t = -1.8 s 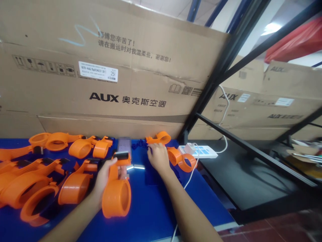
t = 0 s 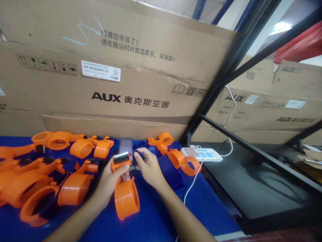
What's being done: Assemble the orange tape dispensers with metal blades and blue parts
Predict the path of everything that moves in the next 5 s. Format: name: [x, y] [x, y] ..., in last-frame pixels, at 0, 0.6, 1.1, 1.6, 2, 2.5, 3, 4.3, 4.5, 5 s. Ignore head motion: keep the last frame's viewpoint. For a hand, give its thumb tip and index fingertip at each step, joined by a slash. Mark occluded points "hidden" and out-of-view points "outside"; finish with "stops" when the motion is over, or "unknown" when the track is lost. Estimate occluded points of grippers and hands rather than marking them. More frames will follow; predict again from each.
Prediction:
orange tape dispenser: [126, 189] [127, 188] [125, 190] [124, 193] [125, 195] [127, 196] [126, 199] [125, 197] [125, 196] [127, 192]
small blue plastic cap: [136, 154] [134, 157] [131, 162] [131, 163] [131, 163] [131, 165] [133, 164] [125, 163] stops
left hand: [129, 164]/[126, 160] [128, 161]/[122, 152] [127, 161]/[123, 151] [128, 164]/[126, 152] [127, 168]/[127, 157] [130, 165]/[127, 158] [132, 172]/[127, 151] [131, 164]/[130, 154] [130, 164]/[130, 156] [128, 163]/[130, 159]
right hand: [135, 152]/[134, 154] [135, 156]/[136, 159] [132, 163]/[135, 163] [131, 166]/[137, 170] [131, 167]/[137, 171] [132, 169]/[139, 170] [139, 155]/[137, 158] [129, 161]/[132, 160] [130, 158]/[127, 159] [151, 163]/[150, 159]

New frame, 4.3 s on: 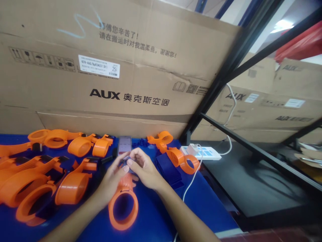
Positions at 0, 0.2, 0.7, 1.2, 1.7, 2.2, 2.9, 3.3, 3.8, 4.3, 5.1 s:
orange tape dispenser: [124, 196] [124, 195] [126, 191] [126, 199] [128, 205] [128, 204] [126, 202] [127, 202] [127, 213] [125, 206] [125, 204]
small blue plastic cap: [124, 162] [123, 163] [124, 161] [131, 168] [133, 172] [133, 172] [131, 169] [131, 169] [136, 178] [133, 172] [132, 171]
dark blue plastic guard plate: hidden hidden [155, 181] [155, 181] [155, 181] [155, 181] [151, 178] [149, 180] [151, 192] [154, 202] [145, 170]
left hand: [130, 163]/[130, 153] [129, 162]/[129, 154] [127, 161]/[129, 157] [133, 168]/[135, 162] [136, 171]/[138, 166] [136, 171]/[138, 166] [134, 169]/[136, 163] [134, 169]/[135, 163] [139, 177]/[141, 170] [135, 170]/[138, 167] [134, 168]/[137, 165]
right hand: [128, 160]/[131, 159] [129, 156]/[126, 157] [150, 161]/[149, 158] [148, 165]/[147, 160] [147, 163]/[144, 161] [147, 162]/[143, 162] [149, 165]/[144, 164] [152, 161]/[150, 162] [146, 156]/[143, 156] [153, 178]/[145, 177] [148, 158]/[145, 159]

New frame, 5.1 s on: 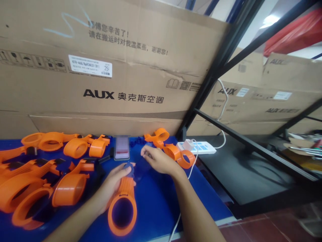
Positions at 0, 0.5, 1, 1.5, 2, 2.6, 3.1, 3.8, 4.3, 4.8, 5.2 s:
orange tape dispenser: [123, 202] [120, 197] [127, 173] [133, 168] [129, 164] [121, 158] [131, 163] [119, 160] [116, 160] [117, 159] [113, 165]
orange tape dispenser: [33, 140] [33, 140] [33, 140] [33, 140] [33, 140] [33, 140] [33, 140] [33, 140] [29, 138] [19, 128] [22, 114]
small blue plastic cap: [129, 169] [123, 165] [115, 158] [116, 159] hidden hidden hidden hidden hidden hidden hidden
dark blue plastic guard plate: [141, 167] [134, 160] [137, 150] [135, 155] [133, 158] [128, 161] [128, 151] [115, 148] [108, 147] [109, 147] [109, 152]
left hand: [131, 166]/[134, 163] [126, 160]/[130, 160] [117, 155]/[119, 149] [119, 157]/[117, 149] [119, 162]/[114, 145] [119, 157]/[112, 150] [110, 154]/[115, 144] [117, 157]/[106, 141] [34, 135]/[32, 132] [21, 134]/[23, 132] [19, 120]/[7, 114]
right hand: [145, 156]/[142, 157] [136, 148]/[131, 146] [133, 153]/[129, 140] [132, 158]/[128, 148] [130, 167]/[128, 148] [127, 170]/[124, 151] [134, 153]/[131, 148] [123, 163]/[122, 146] [125, 158]/[122, 146] [124, 156]/[122, 147] [119, 158]/[117, 158]

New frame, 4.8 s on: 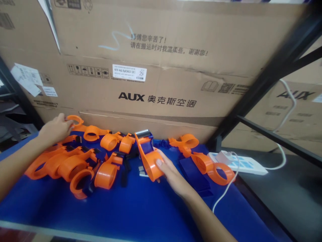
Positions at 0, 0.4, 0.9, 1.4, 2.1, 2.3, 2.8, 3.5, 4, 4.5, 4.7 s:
orange tape dispenser: [151, 159] [147, 164] [152, 175] [150, 169] [125, 178] [122, 176] [133, 177] stops
orange tape dispenser: [74, 122] [81, 112] [142, 140] [126, 139] [116, 134] [123, 135] [139, 142] [158, 150] [178, 167] [147, 177] [142, 179]
left hand: [75, 126]/[75, 125] [79, 116]/[72, 111] [136, 146]/[138, 152] [129, 153]/[129, 154] [117, 149]/[117, 150] [118, 149]/[119, 150] [130, 157]/[126, 157] [154, 165]/[158, 161] [157, 161]/[156, 152] [146, 158]/[142, 150] [142, 159]/[138, 152]
right hand: [155, 157]/[150, 148] [149, 158]/[145, 158] [146, 165]/[141, 161] [149, 158]/[146, 156] [133, 170]/[123, 168] [128, 177]/[124, 165] [128, 202]/[124, 164] [177, 145]/[170, 143] [182, 145]/[178, 143] [164, 148]/[153, 154] [157, 159]/[153, 159]

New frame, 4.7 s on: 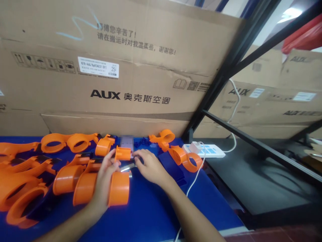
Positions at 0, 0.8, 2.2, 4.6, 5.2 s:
orange tape dispenser: [119, 181] [118, 189] [120, 192] [121, 210] [119, 201]
serrated metal blade: hidden [135, 151] [131, 153] [137, 172] [126, 159]
left hand: [119, 160]/[115, 153] [119, 159]/[116, 157] [119, 160]/[119, 158] [128, 178]/[135, 178] [122, 165]/[127, 165]
right hand: [135, 157]/[131, 158] [141, 147]/[140, 149] [138, 153]/[136, 153] [117, 184]/[115, 170] [143, 148]/[137, 143]

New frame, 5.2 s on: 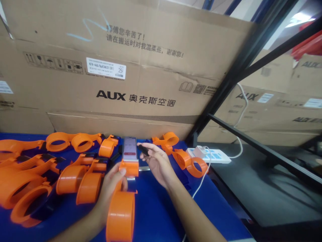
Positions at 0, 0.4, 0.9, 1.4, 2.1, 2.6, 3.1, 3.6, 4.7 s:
orange tape dispenser: [122, 204] [124, 199] [129, 198] [125, 197] [125, 196] [125, 196] [124, 195] [126, 192] [128, 194]
black plastic blade cover: [143, 150] [150, 151] [130, 161] [129, 161] [129, 161] [129, 161] [128, 159] [126, 158] [122, 160]
small blue plastic cap: hidden hidden hidden hidden hidden hidden [149, 152] [140, 155] [131, 159]
left hand: [126, 167]/[130, 168] [126, 163]/[129, 164] [129, 165]/[129, 162] [128, 165]/[127, 166] [127, 163]/[128, 165] [127, 163]/[127, 164] [126, 163]/[125, 165] [125, 162]/[124, 163] [126, 163]/[125, 158]
right hand: [148, 150]/[142, 145] [148, 151]/[150, 141] [135, 165]/[130, 161] [150, 151]/[148, 143] [143, 156]/[141, 148] [140, 156]/[140, 147] [147, 151]/[147, 150] [140, 154]/[144, 157] [135, 166]/[128, 157]

